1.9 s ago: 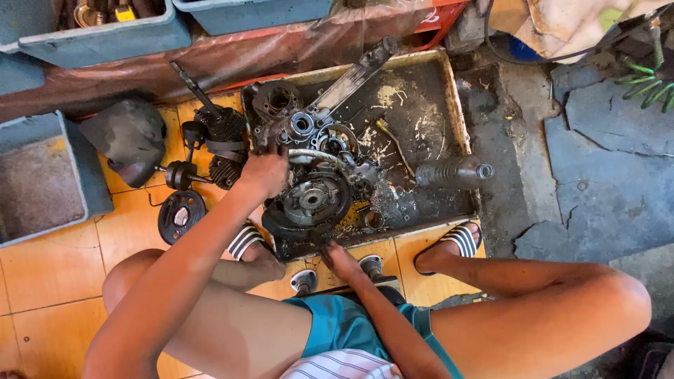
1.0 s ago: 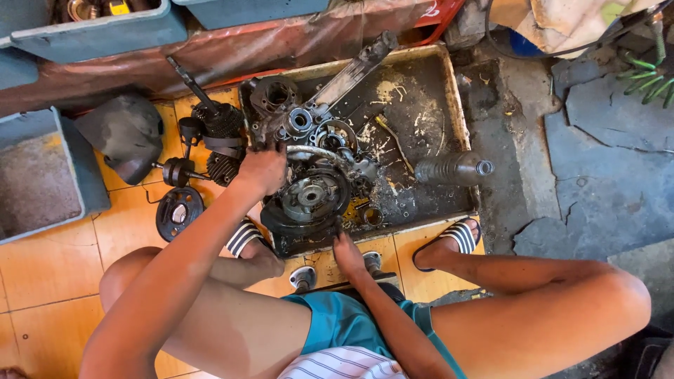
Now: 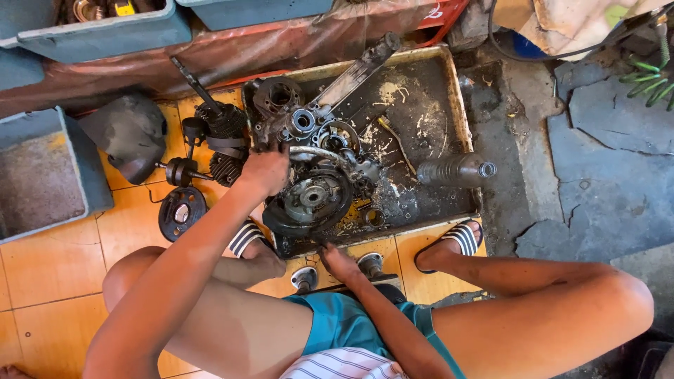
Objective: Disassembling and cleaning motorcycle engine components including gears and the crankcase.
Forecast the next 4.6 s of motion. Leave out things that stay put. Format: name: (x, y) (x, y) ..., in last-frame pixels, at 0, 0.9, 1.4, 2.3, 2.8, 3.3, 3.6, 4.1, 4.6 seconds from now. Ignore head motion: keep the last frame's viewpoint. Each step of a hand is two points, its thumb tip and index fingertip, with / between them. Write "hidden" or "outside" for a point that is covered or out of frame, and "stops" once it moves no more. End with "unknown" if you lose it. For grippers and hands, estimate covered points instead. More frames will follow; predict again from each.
small dark cleaning brush: (320, 245) (312, 242) (334, 231) (330, 235) (322, 248) (394, 224) (396, 225) (380, 222) (358, 212)
right hand: (322, 259)/(320, 253) (315, 258)/(313, 253) (336, 247)/(331, 242) (330, 250)/(329, 246) (318, 250)/(322, 252) (391, 230)/(390, 231) (395, 228)/(394, 231) (378, 228)/(378, 230) (351, 219)/(351, 221)

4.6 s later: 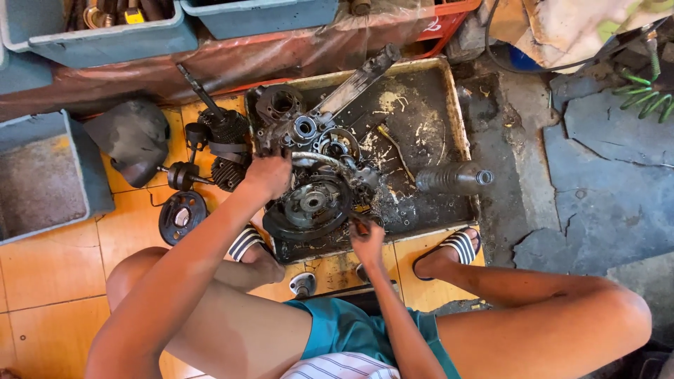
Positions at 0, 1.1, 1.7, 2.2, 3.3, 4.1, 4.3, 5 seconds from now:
small dark cleaning brush: (357, 219) (321, 216) (321, 217) (335, 211) (381, 227) (364, 217) (334, 205) (324, 211)
right hand: (349, 225)/(350, 227) (319, 234)/(317, 226) (325, 238)/(323, 227) (341, 230)/(332, 218) (381, 235)/(382, 237) (353, 224)/(359, 227) (337, 223)/(337, 222) (331, 227)/(328, 220)

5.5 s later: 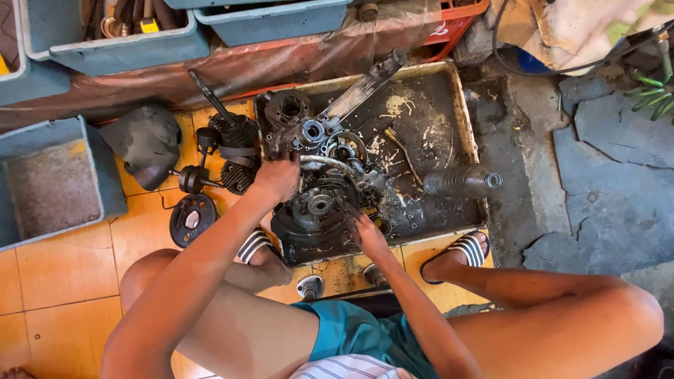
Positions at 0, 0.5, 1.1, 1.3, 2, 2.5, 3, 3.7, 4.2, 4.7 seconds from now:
small dark cleaning brush: (351, 214) (351, 223) (338, 243) (334, 237) (341, 240) (388, 229) (390, 236) hidden hidden hidden
left hand: (292, 180)/(293, 164) (291, 180)/(294, 162) (292, 179)/(294, 164) (292, 180)/(292, 169) (292, 183)/(290, 181) (292, 185)/(288, 180) (297, 185)/(292, 174) (300, 180)/(295, 180) (303, 188)/(295, 187) (296, 193)/(288, 195)
right hand: (355, 231)/(353, 222) (351, 238)/(351, 229) (338, 257)/(336, 249) (335, 253)/(333, 241) (337, 245)/(339, 240) (374, 232)/(378, 232) (384, 242)/(387, 240) (385, 209)/(393, 188) (380, 195)/(376, 165) (377, 204)/(379, 171)

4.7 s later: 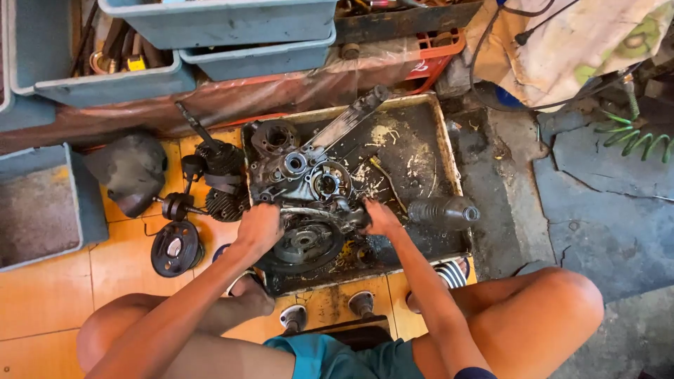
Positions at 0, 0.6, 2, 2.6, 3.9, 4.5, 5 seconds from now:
greasy crankcase half with round housing and hose: (309, 234) (305, 232) (300, 234) (297, 239) (299, 253) (303, 261) (295, 270)
left hand: (279, 225)/(272, 226) (251, 237)/(253, 232) (203, 242)/(207, 242) (268, 266)/(262, 274) (265, 246)/(262, 243) (262, 244)/(267, 239) (247, 249)/(247, 248)
right hand: (363, 233)/(365, 200) (372, 230)/(369, 201) (328, 243)/(325, 208) (331, 248)/(333, 214) (283, 238)/(285, 215) (304, 257)/(289, 240) (289, 253)/(281, 235)

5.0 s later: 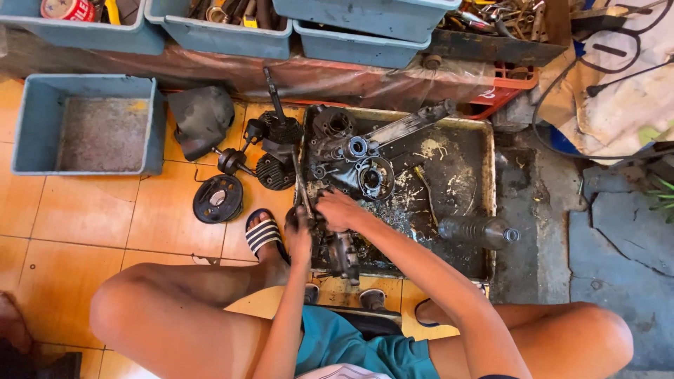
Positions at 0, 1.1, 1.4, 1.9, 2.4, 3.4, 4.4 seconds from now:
greasy crankcase half with round housing and hose: (332, 242) (316, 259) (311, 262) (326, 263) (345, 231) (362, 194) (365, 194)
left hand: (303, 205)/(297, 207) (307, 283)/(310, 270) (303, 282)/(305, 269) (299, 292)/(291, 282) (312, 224)/(324, 219) (330, 157)/(331, 157) (357, 165)/(357, 163)
right hand: (326, 227)/(321, 210) (313, 242)/(315, 233) (314, 240)/(314, 227) (350, 241)/(352, 241) (367, 216)/(370, 217) (378, 176)/(380, 177) (379, 162)/(382, 169)

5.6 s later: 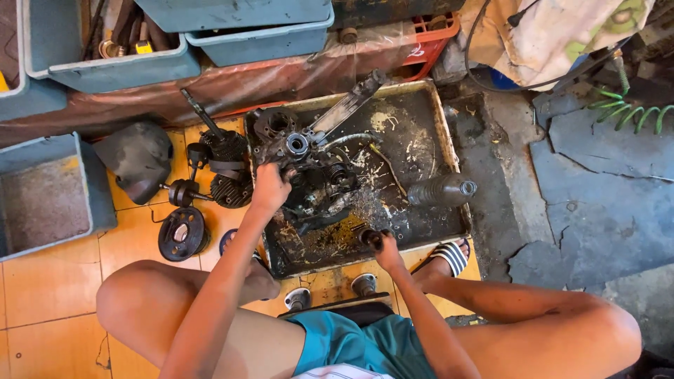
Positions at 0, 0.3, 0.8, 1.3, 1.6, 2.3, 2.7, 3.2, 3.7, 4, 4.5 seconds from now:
small dark cleaning brush: (374, 240) (383, 229) (357, 218) (349, 220) (354, 222) (350, 225) (345, 223) (396, 226) (372, 241) (381, 229) (346, 229)
right hand: (369, 241)/(370, 238) (372, 233)/(376, 231) (350, 223)/(352, 217) (342, 228)/(344, 220) (349, 230)/(348, 223) (347, 230)/(345, 228) (340, 230)/(340, 225) (387, 224)/(394, 227) (369, 246)/(374, 252) (370, 231)/(373, 233) (339, 229)/(338, 228)

